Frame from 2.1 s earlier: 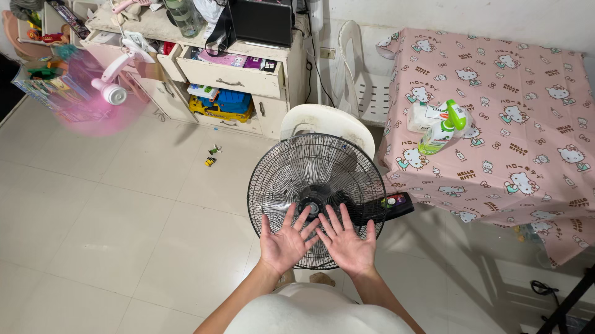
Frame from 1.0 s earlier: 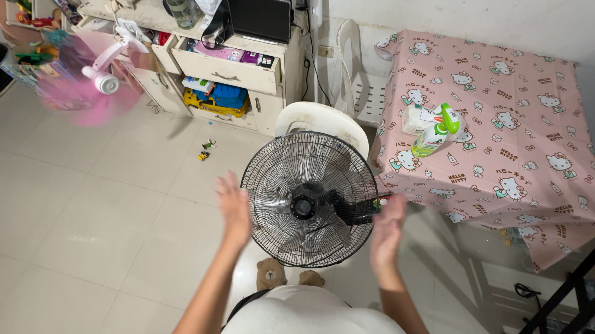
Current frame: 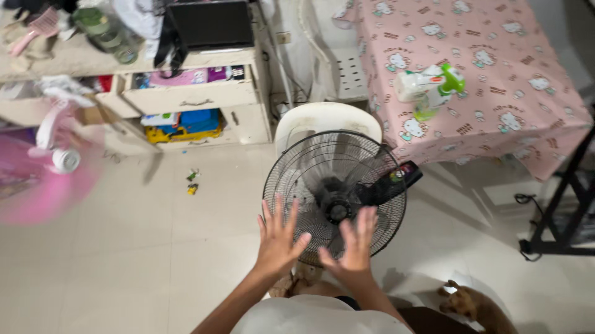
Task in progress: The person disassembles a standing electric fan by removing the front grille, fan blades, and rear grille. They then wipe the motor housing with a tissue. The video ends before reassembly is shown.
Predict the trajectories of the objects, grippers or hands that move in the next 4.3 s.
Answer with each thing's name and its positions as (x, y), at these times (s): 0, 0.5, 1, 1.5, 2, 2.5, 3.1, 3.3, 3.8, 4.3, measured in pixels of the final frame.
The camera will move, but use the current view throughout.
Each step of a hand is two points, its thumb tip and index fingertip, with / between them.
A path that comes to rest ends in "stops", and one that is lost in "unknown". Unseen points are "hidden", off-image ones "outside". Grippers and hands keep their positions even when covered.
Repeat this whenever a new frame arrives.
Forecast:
black electric fan: (336, 199) (336, 199) (336, 199) (336, 199) (336, 199) (336, 199) (327, 202) (325, 203) (323, 209) (322, 218)
black wire front grille: (337, 210) (337, 210) (337, 210) (337, 210) (337, 210) (337, 210) (329, 215) (329, 216) (325, 225) (322, 244)
left hand: (310, 233)/(295, 198) (293, 180)/(282, 156) (184, 48)/(177, 37) (157, 36)/(145, 17) (158, 33)/(152, 13) (184, 41)/(165, 10) (298, 164)/(276, 141) (299, 171)/(272, 146) (260, 157)/(262, 169) (254, 169)/(258, 181)
right hand: (324, 244)/(348, 221) (383, 195)/(434, 178) (356, 221)/(383, 208) (303, 208)/(329, 202) (286, 192)/(310, 187) (290, 185)/(306, 178) (347, 139)/(353, 133) (351, 140)/(356, 134) (402, 172)/(396, 180) (409, 203)/(403, 205)

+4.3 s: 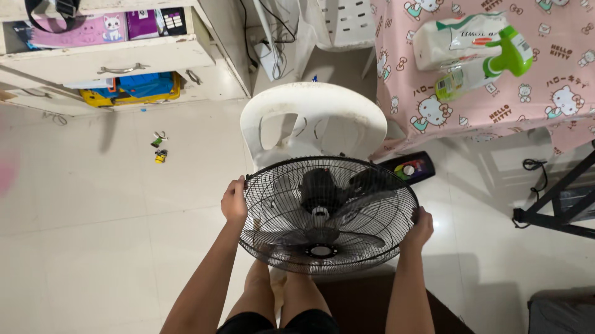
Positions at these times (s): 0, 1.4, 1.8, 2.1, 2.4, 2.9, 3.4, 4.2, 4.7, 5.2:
black electric fan: (322, 212) (323, 181) (322, 173) (323, 172) (320, 176) (324, 180) (324, 182) stops
black wire front grille: (322, 244) (317, 213) (312, 201) (309, 199) (308, 203) (312, 210) (314, 213) stops
left hand: (240, 178)/(246, 187) (225, 186)/(233, 161) (307, 204)/(293, 192) (332, 235)/(334, 183) (325, 249)/(342, 198) (327, 251)/(341, 205) (325, 253)/(338, 208) (327, 253)/(340, 210) (321, 252)/(337, 212) (322, 255)/(337, 213)
right hand: (423, 209)/(415, 209) (421, 230)/(422, 240) (423, 225)/(420, 234) (418, 227)/(418, 234) (421, 224)/(421, 227) (382, 226)/(390, 240) (372, 227)/(378, 234) (364, 264)/(377, 243) (365, 264)/(373, 241) (370, 264)/(381, 246)

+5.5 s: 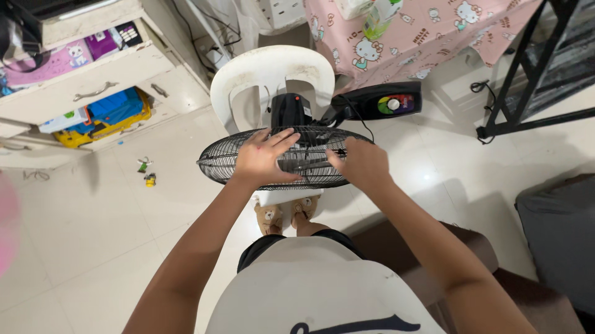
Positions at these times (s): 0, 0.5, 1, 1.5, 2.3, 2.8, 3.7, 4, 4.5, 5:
left hand: (296, 181)/(295, 137) (296, 180)/(295, 136) (290, 176)/(289, 132) (271, 174)/(281, 123) (216, 185)/(200, 140) (292, 185)/(321, 127) (294, 189)/(310, 157) (287, 191)/(303, 158) (282, 191)/(294, 158) (285, 188)/(297, 149)
right hand: (330, 152)/(352, 156) (336, 146)/(348, 160) (378, 186)/(400, 144) (355, 182)/(375, 158) (331, 182)/(347, 154) (330, 181)/(347, 150) (352, 185)/(351, 169) (349, 184)/(349, 172) (359, 173)/(363, 160) (342, 204)/(364, 163)

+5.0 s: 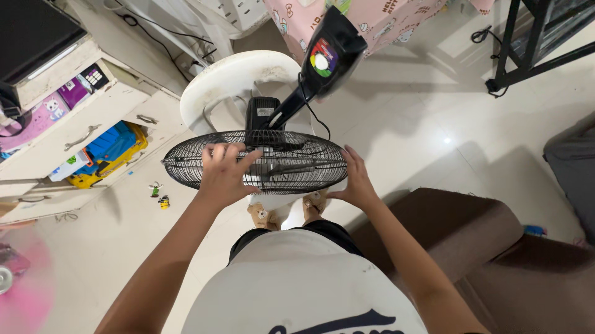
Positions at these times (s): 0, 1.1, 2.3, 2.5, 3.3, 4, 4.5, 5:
black electric fan: (262, 147) (269, 147) (279, 155) (274, 145) (271, 140) (266, 146) (274, 145) (278, 144)
black wire front grille: (258, 177) (260, 174) (286, 191) (281, 179) (279, 172) (269, 178) (278, 176) (282, 177)
left hand: (257, 194)/(259, 154) (290, 194)/(315, 155) (239, 210)/(235, 165) (226, 203)/(213, 158) (258, 184)/(242, 152) (260, 159)/(254, 156) (253, 162)/(250, 159) (239, 166)/(238, 163)
right hand: (327, 198)/(342, 153) (354, 172)/(351, 171) (381, 154)/(368, 152) (371, 140)/(370, 134) (365, 128)/(366, 123) (306, 168)/(297, 147) (336, 120)/(337, 94) (353, 184)/(363, 145)

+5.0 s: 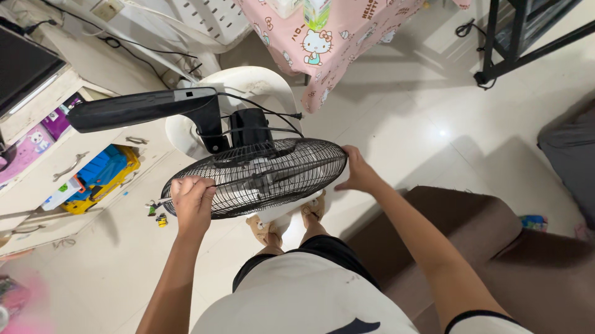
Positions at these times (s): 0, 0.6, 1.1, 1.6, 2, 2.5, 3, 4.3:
black electric fan: (256, 161) (250, 165) (241, 159) (237, 163) (239, 159) (239, 161) (235, 162) (237, 155)
black wire front grille: (262, 193) (264, 195) (258, 187) (252, 192) (256, 186) (254, 189) (251, 189) (254, 183)
left hand: (216, 187)/(214, 185) (199, 203)/(198, 202) (184, 208)/(178, 209) (265, 167)/(250, 159) (264, 165)/(251, 169) (263, 166)/(252, 167) (261, 166)/(250, 168) (256, 162)/(242, 163)
right hand: (335, 191)/(342, 151) (329, 178)/(345, 141) (315, 168)/(325, 128) (310, 172)/(313, 134) (319, 150)/(300, 133) (315, 149)/(300, 140) (317, 148)/(299, 139) (367, 131)/(356, 139)

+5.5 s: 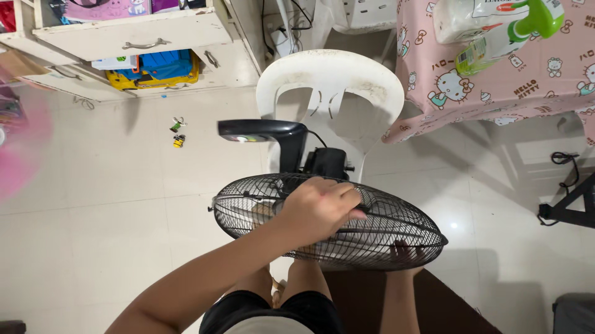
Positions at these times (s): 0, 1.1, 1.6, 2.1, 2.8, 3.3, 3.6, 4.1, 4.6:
black electric fan: (323, 199) (320, 183) (311, 179) (308, 182) (312, 176) (308, 172) (307, 174) (312, 174) (314, 175)
black wire front grille: (322, 237) (326, 206) (317, 193) (315, 198) (322, 198) (325, 197) (378, 218) (431, 298) (431, 255)
left hand: (364, 218)/(346, 206) (314, 109)/(304, 112) (259, 111)/(253, 101) (232, 198)/(232, 174) (241, 179)/(244, 172) (238, 170)/(257, 160) (238, 171)/(254, 163) (247, 176)/(260, 161) (250, 177)/(262, 163)
right hand: (422, 245)/(411, 232) (392, 187)/(406, 187) (294, 197)/(329, 168) (296, 201)/(333, 175) (300, 195)/(320, 202) (307, 198)/(321, 205) (383, 218)/(379, 217) (473, 324)/(435, 307) (457, 253)/(440, 255)

